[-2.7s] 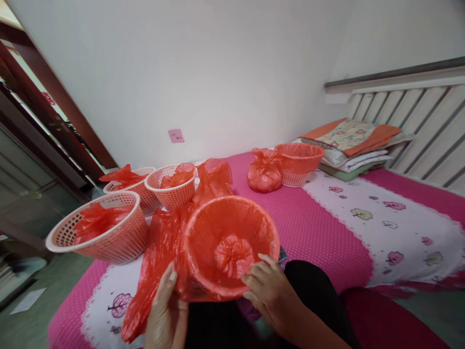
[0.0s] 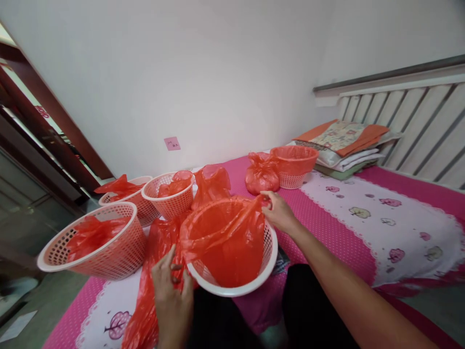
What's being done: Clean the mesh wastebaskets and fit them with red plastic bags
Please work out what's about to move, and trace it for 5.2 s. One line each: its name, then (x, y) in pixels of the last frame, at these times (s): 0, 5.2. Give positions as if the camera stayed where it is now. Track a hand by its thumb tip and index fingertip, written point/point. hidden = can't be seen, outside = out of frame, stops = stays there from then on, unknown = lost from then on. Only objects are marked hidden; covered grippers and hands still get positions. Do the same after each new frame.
empty red plastic liner bag: (227, 239) (149, 257)
right hand: (263, 206)/(260, 194) (211, 178)/(209, 169)

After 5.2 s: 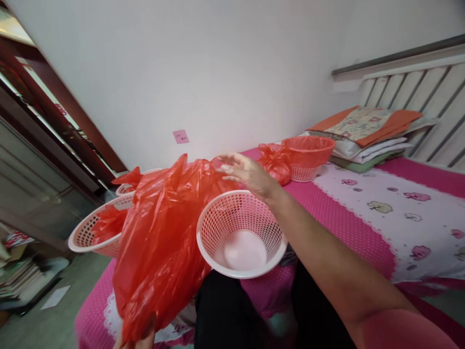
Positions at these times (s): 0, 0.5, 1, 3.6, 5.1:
empty red plastic liner bag: (163, 242) (182, 258) (177, 250) stops
filled red plastic bag: hidden (220, 176) (220, 176) (233, 214) (246, 237)
right hand: (221, 167)/(219, 158) (262, 194)/(260, 187) (259, 217)/(256, 203) (229, 170)/(238, 174) (235, 210)/(238, 211)

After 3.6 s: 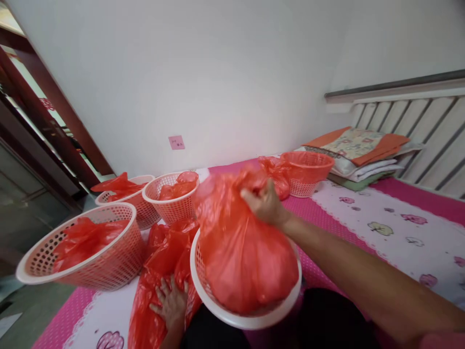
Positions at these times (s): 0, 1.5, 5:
filled red plastic bag: (243, 247) (253, 270) (238, 267)
left hand: (180, 282)/(172, 277) (181, 282)/(172, 278) (199, 228)/(193, 221)
right hand: (237, 187)/(247, 192) (237, 233)/(242, 233) (265, 264)/(254, 230)

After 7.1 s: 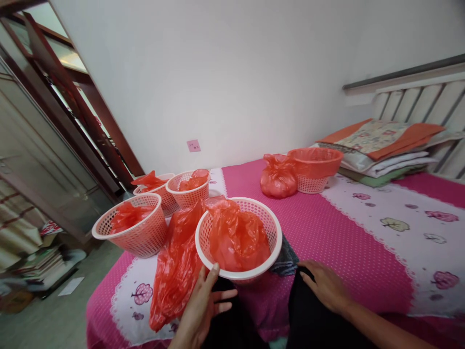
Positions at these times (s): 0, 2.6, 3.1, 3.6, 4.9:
pink mesh wastebasket: (238, 242) hidden (179, 173) stops
filled red plastic bag: (238, 237) hidden (170, 159) stops
right hand: (302, 271)/(297, 266) (301, 270)/(297, 268) (302, 270)/(297, 266) (301, 270)/(296, 266) (313, 177)/(317, 177)

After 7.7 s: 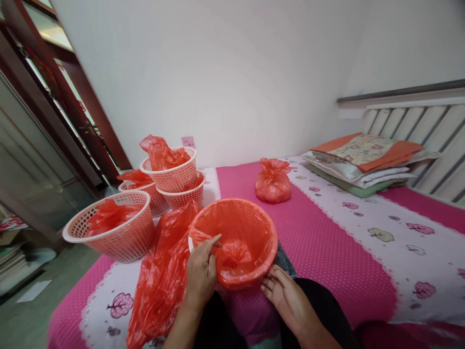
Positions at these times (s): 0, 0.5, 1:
left hand: (210, 254)/(221, 236) (213, 254)/(224, 247) (219, 257)/(227, 245)
right hand: (270, 267)/(272, 270) (273, 271)/(272, 267) (287, 255)/(291, 268)

